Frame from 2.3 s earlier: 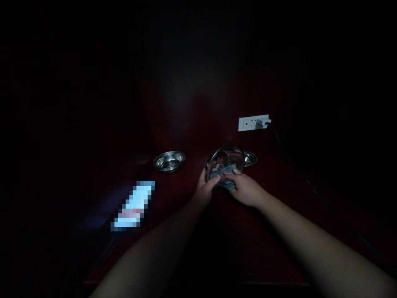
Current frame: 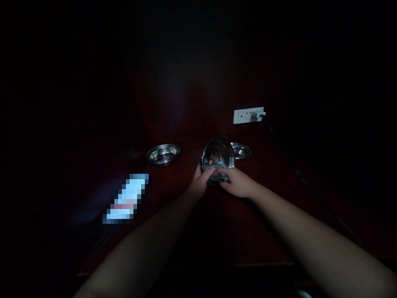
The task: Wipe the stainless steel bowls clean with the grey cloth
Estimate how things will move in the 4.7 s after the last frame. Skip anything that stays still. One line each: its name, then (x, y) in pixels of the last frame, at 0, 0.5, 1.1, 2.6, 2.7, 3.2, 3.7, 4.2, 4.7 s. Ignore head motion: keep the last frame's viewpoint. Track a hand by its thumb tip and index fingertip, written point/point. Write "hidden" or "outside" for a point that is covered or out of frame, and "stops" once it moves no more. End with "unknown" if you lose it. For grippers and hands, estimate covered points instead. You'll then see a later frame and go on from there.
grey cloth: (219, 175) (220, 171) (221, 171) (220, 174) (219, 173) (217, 174) (216, 174) (216, 173) (216, 168)
left hand: (213, 168)/(211, 163) (214, 168)/(213, 162) (214, 168)/(214, 162) (213, 168)/(213, 163) (213, 168)/(213, 163) (206, 163)/(209, 159) stops

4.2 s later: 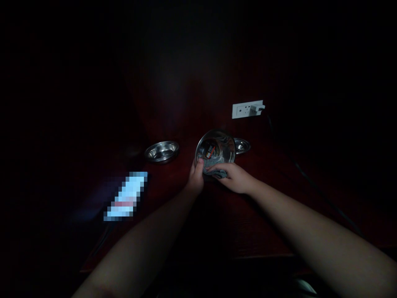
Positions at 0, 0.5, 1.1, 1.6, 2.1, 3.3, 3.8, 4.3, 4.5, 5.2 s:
stainless steel bowl: (215, 153) (216, 152) (216, 152) (215, 152) (216, 154) (215, 155) (220, 159) (219, 160) (216, 157) (223, 158)
grey cloth: (215, 168) (215, 163) (215, 166) (215, 167) (216, 156) (215, 162) (221, 151) (214, 168) (212, 170) (223, 150)
left hand: (200, 158)/(207, 154) (202, 158)/(206, 154) (203, 158)/(207, 155) (202, 158)/(206, 155) (202, 156)/(208, 151) (201, 156)/(206, 153) (204, 157)/(211, 155) (200, 158)/(210, 156) (200, 157)/(205, 154) (211, 161)/(212, 155)
right hand: (216, 177)/(207, 172) (220, 174)/(210, 168) (218, 175)/(209, 170) (217, 175)/(207, 169) (222, 169)/(212, 159) (219, 169)/(214, 167) (218, 163)/(215, 152) (213, 172)/(204, 172) (213, 172)/(213, 178) (221, 157)/(217, 146)

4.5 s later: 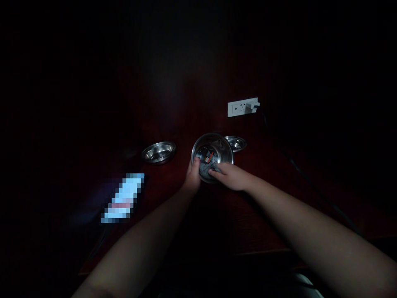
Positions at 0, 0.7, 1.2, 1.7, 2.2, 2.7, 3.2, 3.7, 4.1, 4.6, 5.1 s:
stainless steel bowl: (212, 156) (219, 157) (219, 157) (213, 153) (214, 153) (213, 144) (213, 148) (211, 149) (212, 149) (212, 151) (209, 152)
grey cloth: (209, 170) (219, 148) (214, 160) (210, 169) (212, 166) (212, 159) (210, 170) (210, 168) (213, 163) (214, 165) (209, 171)
left hand: (196, 156)/(202, 153) (207, 160)/(209, 154) (204, 161)/(209, 156) (197, 159)/(201, 154) (200, 159)/(203, 153) (213, 166)/(206, 152) (198, 158)/(201, 152) (200, 157)/(199, 151) (204, 158)/(202, 151) (205, 159)/(204, 153) (194, 156)/(198, 151)
right hand: (209, 172)/(210, 177) (217, 156)/(213, 146) (211, 165)/(201, 159) (209, 170)/(204, 174) (212, 173)/(215, 177) (212, 169)/(203, 164) (207, 179)/(200, 172) (215, 176)/(202, 170) (222, 173)/(209, 163) (220, 176)/(207, 167) (210, 177)/(197, 168)

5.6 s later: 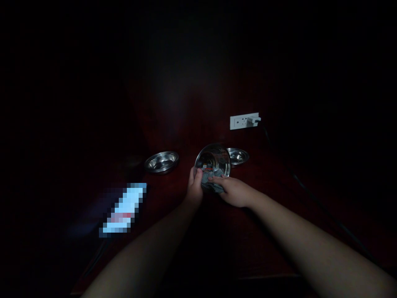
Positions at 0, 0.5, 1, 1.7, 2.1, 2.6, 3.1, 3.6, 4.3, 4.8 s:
stainless steel bowl: (213, 164) (212, 164) (212, 164) (217, 168) (222, 170) (214, 164) (218, 168) (218, 167) (205, 162) (210, 162)
grey cloth: (213, 180) (213, 183) (214, 180) (223, 159) (215, 172) (212, 181) (217, 166) (213, 175) (225, 167) (254, 150)
left hand: (199, 168)/(201, 164) (198, 168)/(201, 164) (201, 169)/(202, 164) (208, 170)/(208, 164) (207, 173)/(209, 166) (200, 171)/(202, 164) (206, 171)/(207, 163) (203, 171)/(206, 164) (200, 174)/(192, 158) (200, 177)/(195, 157)
right hand: (221, 192)/(206, 180) (217, 193)/(204, 182) (220, 191)/(210, 181) (222, 174)/(217, 158) (214, 180)/(206, 166) (211, 185)/(210, 187) (217, 175)/(215, 162) (212, 187)/(203, 172) (232, 159)/(229, 160) (268, 148)/(263, 146)

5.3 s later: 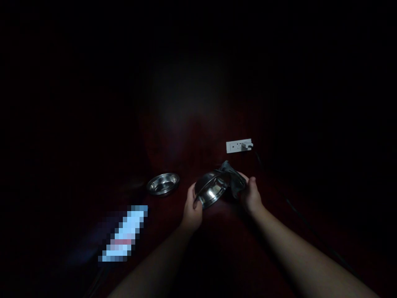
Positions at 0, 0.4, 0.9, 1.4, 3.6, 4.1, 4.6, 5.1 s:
stainless steel bowl: (212, 188) (213, 190) (213, 192) (214, 192) (211, 196) (215, 207) (216, 216) (217, 190)
grey cloth: (233, 177) (230, 180) (225, 179) (222, 179) (230, 185) (231, 190) (226, 189) (239, 182)
left hand: (200, 201)/(197, 183) (200, 200)/(198, 184) (201, 200)/(199, 185) (201, 200)/(203, 185) (189, 185)/(196, 188) (197, 190)/(203, 194) (199, 193)/(203, 196) (198, 192)/(207, 193)
right hand: (246, 179)/(230, 173) (230, 183)/(230, 179) (233, 186)/(225, 176) (230, 187)/(225, 183) (226, 184)/(224, 189) (226, 188)/(227, 189) (222, 191)/(222, 195) (237, 179)/(231, 183)

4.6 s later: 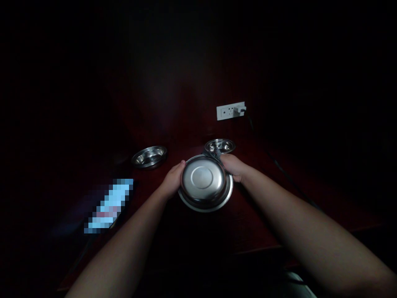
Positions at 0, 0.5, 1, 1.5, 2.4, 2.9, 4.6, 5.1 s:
stainless steel bowl: (204, 181) (205, 157) (202, 158) (201, 160) (206, 167) (205, 160) (203, 165) (204, 169)
grey cloth: (214, 155) (228, 148) (226, 147) (224, 148) (224, 149) (225, 148) hidden (220, 152)
left hand: (185, 161)/(190, 164) (184, 161)/(194, 161) (183, 159)/(192, 156) (183, 157)/(190, 155) (185, 160)/(193, 160) stops
right hand: (209, 158)/(210, 161) (226, 144)/(220, 149) (220, 147)/(216, 150) (218, 148)/(216, 152) (219, 150)/(217, 153) (222, 147)/(219, 151) unknown

